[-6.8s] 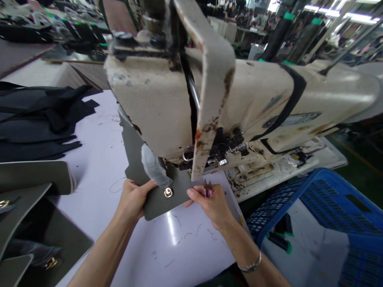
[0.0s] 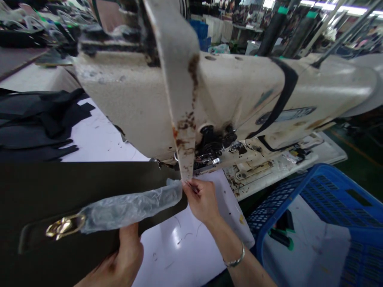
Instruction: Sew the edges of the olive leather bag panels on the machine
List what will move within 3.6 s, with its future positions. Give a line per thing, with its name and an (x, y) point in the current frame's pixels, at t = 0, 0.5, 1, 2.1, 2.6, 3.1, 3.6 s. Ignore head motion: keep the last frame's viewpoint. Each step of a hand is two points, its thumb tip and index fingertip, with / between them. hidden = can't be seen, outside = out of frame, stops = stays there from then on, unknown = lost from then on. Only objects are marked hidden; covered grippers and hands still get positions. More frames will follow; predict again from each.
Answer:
olive leather bag panel with wrapped handle: hidden hidden (151, 169) (126, 138) (107, 67) (125, 126) (125, 126)
olive leather bag panel with wrapped handle: (96, 211) (112, 221) (138, 211) (137, 197) (137, 197) (137, 197) (160, 205)
pink thread snips: (194, 188) (204, 175) (203, 181) (167, 173) (163, 199) (196, 186) (205, 180)
right hand: (183, 182)/(188, 198) (186, 176)/(189, 181) (188, 176)/(200, 188) (168, 168)/(159, 171) (164, 183)/(149, 193) (189, 185)/(188, 187) (191, 182)/(200, 192)

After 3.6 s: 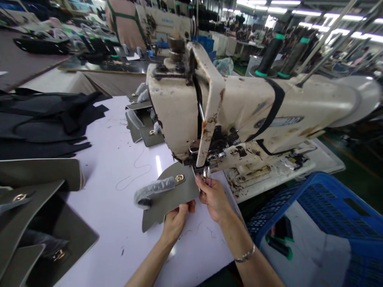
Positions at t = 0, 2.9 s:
pink thread snips: (207, 177) (204, 193)
right hand: (196, 177)/(203, 189) (196, 189)/(197, 203)

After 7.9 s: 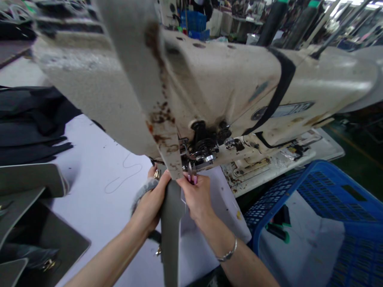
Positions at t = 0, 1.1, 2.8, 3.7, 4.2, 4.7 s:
olive leather bag panel with wrapped handle: (170, 219) (189, 203) (187, 209) (186, 200) (186, 199) (184, 194)
pink thread snips: (191, 176) hidden (209, 178) (206, 175) (203, 171) (202, 171)
left hand: (173, 168)/(165, 164) (176, 164)/(174, 163) (184, 190)/(183, 191) (179, 173)/(178, 176) unknown

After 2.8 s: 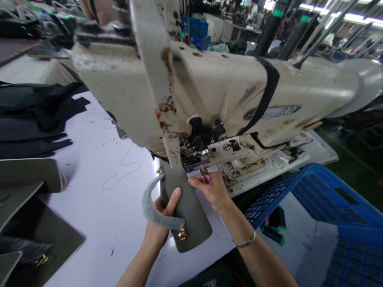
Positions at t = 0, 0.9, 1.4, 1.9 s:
olive leather bag panel with wrapped handle: (183, 206) (183, 197) (183, 196) (180, 191)
pink thread snips: (205, 176) (202, 173) (200, 169) (199, 169)
left hand: (181, 187)/(180, 189) (176, 170)/(175, 174) unknown
right hand: (186, 180)/(191, 186) (186, 174)/(193, 181) (185, 169)/(192, 177) (185, 166)/(194, 179)

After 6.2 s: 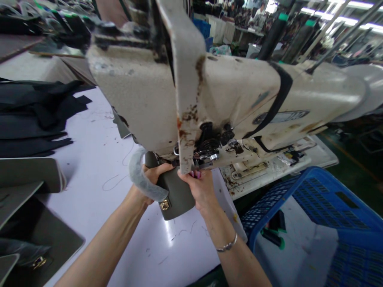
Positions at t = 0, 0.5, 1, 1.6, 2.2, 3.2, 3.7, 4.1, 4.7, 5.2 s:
olive leather bag panel with wrapped handle: (171, 186) (170, 185) (170, 184) (170, 185) (170, 185) (171, 185) (173, 187) (171, 182) (172, 181) (169, 178)
pink thread snips: (196, 173) (196, 172) (197, 181) (196, 179) (197, 180) (195, 179) (196, 181) (202, 172) (209, 165) (209, 167)
left hand: (177, 164)/(173, 156) (175, 163)/(173, 156) (175, 166)/(171, 162) (176, 165)/(172, 157) (177, 166)/(174, 158) (174, 165)/(172, 161) (175, 167)/(172, 159) (180, 170)/(176, 163) stops
right hand: (177, 172)/(183, 174) (177, 171)/(181, 170) (182, 177)/(182, 182) (183, 178)/(181, 174) (183, 179)/(182, 173) (184, 179)/(181, 172) (184, 180)/(179, 169) (190, 178)/(181, 172) (198, 172)/(192, 169) (195, 173)/(188, 166)

